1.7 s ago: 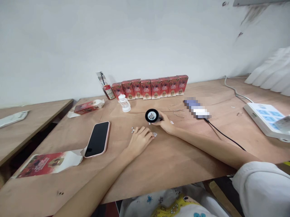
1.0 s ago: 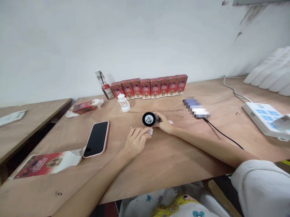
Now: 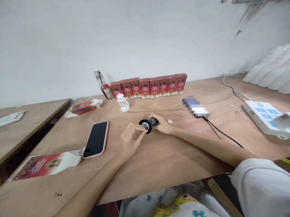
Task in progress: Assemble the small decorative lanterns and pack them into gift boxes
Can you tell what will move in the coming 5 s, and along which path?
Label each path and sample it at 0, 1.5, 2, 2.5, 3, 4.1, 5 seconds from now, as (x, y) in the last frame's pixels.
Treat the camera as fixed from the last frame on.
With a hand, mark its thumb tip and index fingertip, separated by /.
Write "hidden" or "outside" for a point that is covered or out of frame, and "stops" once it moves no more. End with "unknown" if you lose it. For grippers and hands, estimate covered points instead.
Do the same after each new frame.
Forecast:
small black lantern: (148, 125) (148, 125) (148, 126) (148, 126) (147, 125) (157, 113) (157, 113)
small white battery cover: (145, 130) (145, 127) (145, 127) (144, 128) (144, 128) (156, 111) (156, 112)
left hand: (145, 130)/(145, 132) (142, 125)/(143, 125) (143, 126)/(144, 126) (145, 127)/(144, 120) (144, 126)/(143, 121) (142, 130)/(138, 120) (148, 122)/(147, 117)
right hand: (150, 128)/(149, 122) (149, 129)/(149, 122) (149, 129)/(149, 123) (150, 129)/(148, 123) (151, 127)/(149, 122) (151, 118)/(152, 109) (151, 118)/(152, 112)

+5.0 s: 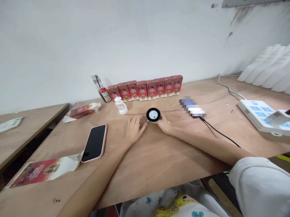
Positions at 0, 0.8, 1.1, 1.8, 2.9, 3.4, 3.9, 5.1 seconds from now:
small black lantern: (154, 115) (147, 118) (147, 117) (147, 117) (153, 112) (148, 120) (148, 122) (147, 124)
small white battery cover: (153, 114) (144, 115) (143, 114) (143, 113) (151, 110) (146, 119) (146, 121) (145, 124)
left hand: (146, 124)/(145, 119) (145, 123)/(145, 120) (144, 122)/(143, 118) (143, 122)/(143, 118) (146, 124)/(146, 124) (133, 112)/(133, 112) (140, 123)/(143, 125) (140, 126)/(144, 126)
right hand: (149, 120)/(150, 114) (147, 124)/(146, 116) (146, 124)/(146, 116) (147, 123)/(145, 115) (148, 120)/(150, 115) (148, 125)/(145, 117) (149, 126)/(145, 120) (150, 126)/(147, 122)

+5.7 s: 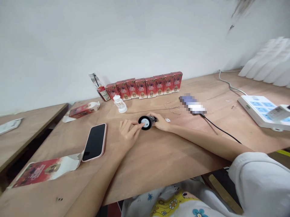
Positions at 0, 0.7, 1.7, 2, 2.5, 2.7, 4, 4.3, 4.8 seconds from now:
small black lantern: (147, 122) (147, 122) (147, 122) (147, 121) (139, 124) (136, 120) (133, 119) (137, 121) (137, 121)
small white battery cover: (145, 122) (144, 123) (144, 123) (144, 123) (132, 126) hidden hidden hidden hidden
left hand: (140, 125)/(143, 125) (142, 126)/(143, 127) (142, 127)/(143, 129) (144, 130)/(144, 128) (141, 126)/(134, 116) (132, 119)/(128, 115) (128, 118)/(128, 118) (131, 118)/(131, 118) (131, 118)/(131, 118)
right hand: (150, 125)/(147, 120) (151, 124)/(148, 119) (150, 124)/(148, 119) (150, 123)/(148, 118) (155, 118)/(148, 106) (166, 109)/(162, 105) (163, 147)/(149, 133) (162, 146)/(152, 133) (157, 138)/(152, 132)

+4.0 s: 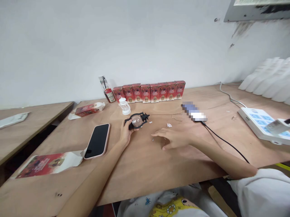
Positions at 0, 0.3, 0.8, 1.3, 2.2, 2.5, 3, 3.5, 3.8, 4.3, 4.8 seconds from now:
small black lantern: (136, 121) (140, 123) (139, 123) (139, 123) (141, 125) (145, 128) stops
thin wire lantern handle: (153, 139) (155, 137) (156, 138) (160, 126) (158, 126) (158, 128) stops
left hand: (132, 119)/(131, 120) (134, 120)/(134, 120) (134, 120)/(134, 120) (134, 120)/(133, 120) (137, 121)/(136, 121) (140, 123)/(140, 123) stops
right hand: (163, 151)/(151, 136) (163, 149)/(153, 136) (158, 142)/(153, 135) (163, 129)/(157, 128) (159, 133)/(160, 122) (158, 135)/(158, 123) stops

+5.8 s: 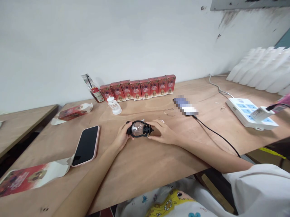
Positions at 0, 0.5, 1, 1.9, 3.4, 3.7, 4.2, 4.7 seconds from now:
right hand: (150, 137)/(146, 123) (153, 126)/(149, 125) (153, 127)/(151, 127) stops

